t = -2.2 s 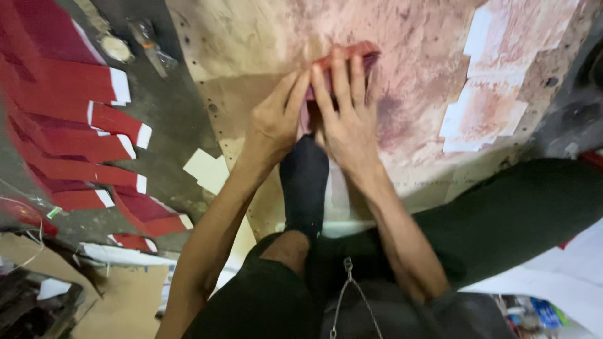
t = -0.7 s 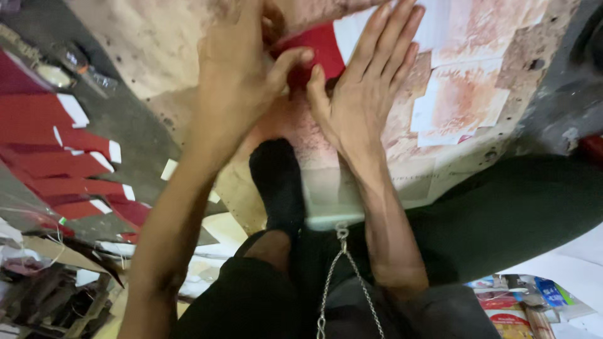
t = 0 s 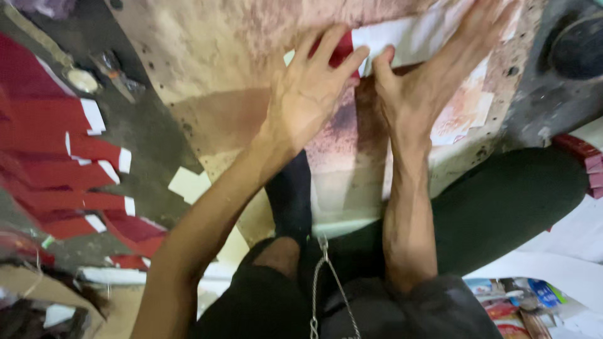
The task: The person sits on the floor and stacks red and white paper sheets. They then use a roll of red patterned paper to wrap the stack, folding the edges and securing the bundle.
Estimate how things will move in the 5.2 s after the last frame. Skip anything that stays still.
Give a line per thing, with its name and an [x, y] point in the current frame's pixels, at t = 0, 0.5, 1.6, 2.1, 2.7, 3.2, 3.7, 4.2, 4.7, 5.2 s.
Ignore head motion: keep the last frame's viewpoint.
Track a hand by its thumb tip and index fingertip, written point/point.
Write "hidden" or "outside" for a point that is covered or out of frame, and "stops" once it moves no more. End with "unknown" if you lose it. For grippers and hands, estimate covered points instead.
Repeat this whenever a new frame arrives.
stack of red and white paper sheets: [367, 47] [377, 51] [379, 43] [365, 44] [356, 57] [369, 55] [379, 47] [358, 50] [370, 42] [372, 23]
round black weight with wooden top: [578, 47] [578, 47] hidden outside [407, 67] [447, 44] outside outside [441, 59] [438, 31]
left hand: [346, 83]/[358, 52] [355, 74]/[370, 38] [346, 89]/[358, 50] [340, 74]/[352, 33] [349, 85]/[320, 13] [354, 87]/[332, 18] [358, 80]/[342, 13] [347, 74]/[328, 18] [350, 70]/outside [366, 51]/outside
right hand: [383, 66]/[464, 21] [419, 43]/outside outside outside [383, 76]/[421, 36] [415, 27]/outside [602, 0]/outside outside [412, 43]/outside [424, 12]/outside

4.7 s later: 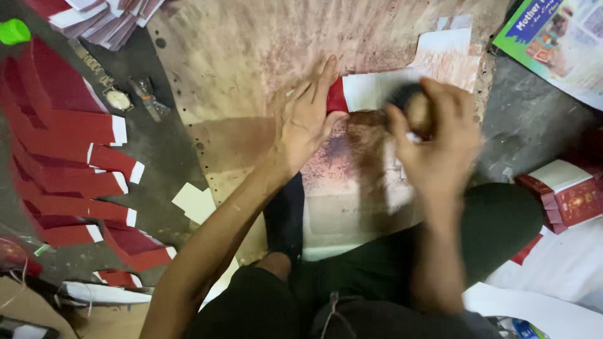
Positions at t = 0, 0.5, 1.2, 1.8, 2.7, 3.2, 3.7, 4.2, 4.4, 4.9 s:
stack of red and white paper sheets: [358, 92] [359, 78] [345, 94] [347, 85] [353, 87] [365, 98] [407, 97] [392, 75] [382, 90] [337, 156]
round black weight with wooden top: [413, 109] [411, 89] [375, 104] [420, 88] [396, 110] [484, 71] stops
left hand: [341, 113]/[323, 56] [355, 99]/[332, 41] [346, 114]/[328, 68] [323, 111]/[362, 89] [341, 111]/[337, 83] [338, 117]/[342, 88] [374, 118]/[399, 74] [369, 97]/[379, 61] [366, 106]/[370, 79] [321, 168]/[317, 143]
right hand: [390, 96]/[419, 62] [400, 73]/[423, 45] [372, 119]/[390, 99] [409, 93]/[430, 66] [382, 103]/[410, 84] [341, 134]/[392, 86] [377, 139]/[409, 94] [386, 146]/[398, 126] [393, 134]/[406, 121] [339, 163]/[349, 165]

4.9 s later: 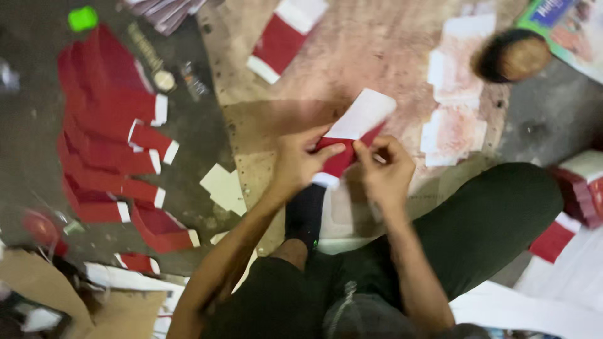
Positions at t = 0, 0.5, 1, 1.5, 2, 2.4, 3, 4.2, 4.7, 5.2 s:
stack of red and white paper sheets: [353, 135] [338, 129] [313, 149] [323, 132] [322, 146] [319, 145] [316, 143] [316, 142] stops
left hand: [339, 145]/[335, 124] [318, 133]/[331, 112] [294, 164]/[311, 138] [309, 170]/[314, 140] [316, 168]/[316, 139] [319, 171]/[316, 140] [322, 170]/[316, 139] [320, 169]/[314, 139] stops
right hand: [356, 141]/[365, 143] [337, 139]/[349, 146] [382, 104]/[385, 92] [344, 125]/[353, 114] [346, 127]/[352, 118] [344, 128]/[351, 117] [340, 127]/[348, 114] [335, 126]/[342, 117] [334, 129]/[340, 118] [331, 130]/[339, 115]

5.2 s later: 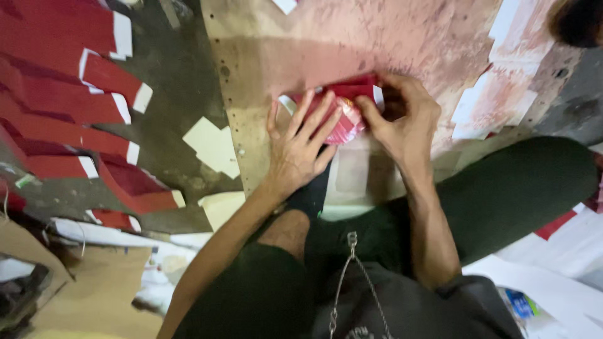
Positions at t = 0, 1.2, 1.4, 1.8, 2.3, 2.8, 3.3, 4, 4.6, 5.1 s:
stack of red and white paper sheets: [339, 111] [339, 103] [336, 104] [328, 106] [330, 99] [336, 116] [332, 107] [331, 110] [328, 101] [327, 99]
left hand: [335, 150]/[337, 113] [333, 140]/[327, 99] [329, 145]/[324, 105] [331, 147]/[326, 109] [329, 140]/[324, 101] [329, 148]/[323, 110] [320, 138]/[322, 105] [324, 137]/[319, 103] [324, 138]/[322, 105] [328, 141]/[326, 109]
right hand: [364, 104]/[378, 85] [372, 85]/[381, 73] [360, 90]/[375, 79] [351, 104]/[366, 87] [356, 89]/[373, 73] [357, 103]/[366, 89] [354, 94]/[366, 81] [349, 94]/[360, 82] [342, 94]/[354, 78] [338, 111]/[354, 88]

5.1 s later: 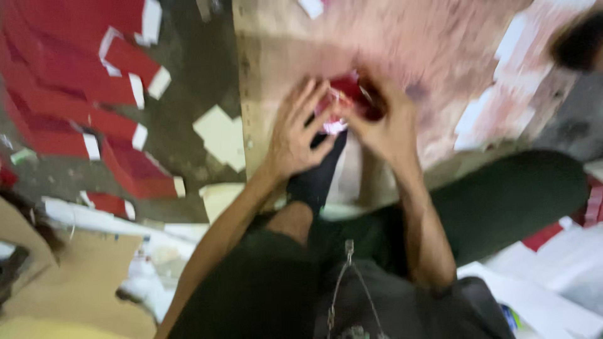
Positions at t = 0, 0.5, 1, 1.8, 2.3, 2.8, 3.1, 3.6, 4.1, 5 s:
stack of red and white paper sheets: [339, 102] [337, 91] [347, 101] [344, 110] [342, 96] [337, 87] [331, 107] [334, 103] [334, 107] [352, 85]
left hand: [336, 142]/[338, 110] [328, 132]/[332, 102] [332, 139]/[330, 103] [328, 135]/[330, 104] [330, 135]/[326, 104] [327, 137]/[320, 103] [330, 134]/[321, 97] [328, 131]/[319, 96] [329, 134]/[319, 100] [343, 137]/[348, 99]
right hand: [349, 113]/[365, 94] [350, 104]/[368, 82] [349, 110]/[366, 90] [342, 118]/[361, 91] [347, 101]/[364, 80] [342, 97]/[357, 77] [348, 92]/[355, 77] [345, 89]/[353, 74] [345, 95]/[353, 81] [351, 123]/[354, 97]

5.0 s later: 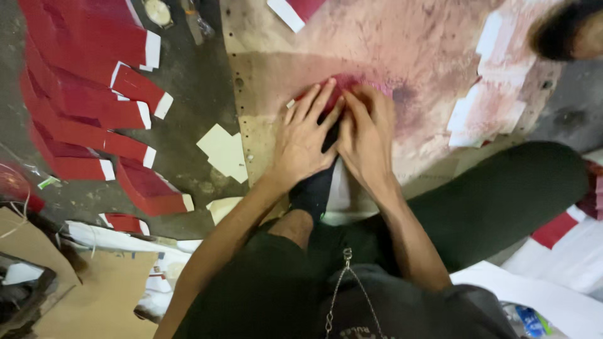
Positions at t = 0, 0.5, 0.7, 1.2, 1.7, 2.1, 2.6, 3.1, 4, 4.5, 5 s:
stack of red and white paper sheets: [339, 96] [387, 107] [346, 100] stops
second stack of red and white paper sheets: [297, 11] [297, 11] [297, 11] outside outside [349, 136] [320, 148] [340, 114] [330, 121] stops
left hand: [337, 146]/[339, 109] [366, 155]/[373, 114] [334, 90]/[323, 71] [331, 18]/outside [314, 7]/outside [354, 165]/[358, 133] [319, 148]/[310, 124] [307, 118]/[328, 96] [303, 142]/[318, 119] [320, 144]/[322, 113] [325, 145]/[322, 112]
right hand: [343, 131]/[343, 107] [386, 123]/[397, 106] [452, 104]/[484, 88] [464, 126]/[496, 103] outside [377, 154]/[378, 146] [343, 147]/[352, 150] [336, 127]/[348, 128] [356, 110]/[363, 98] [354, 103]/[364, 93] [345, 110]/[360, 93]

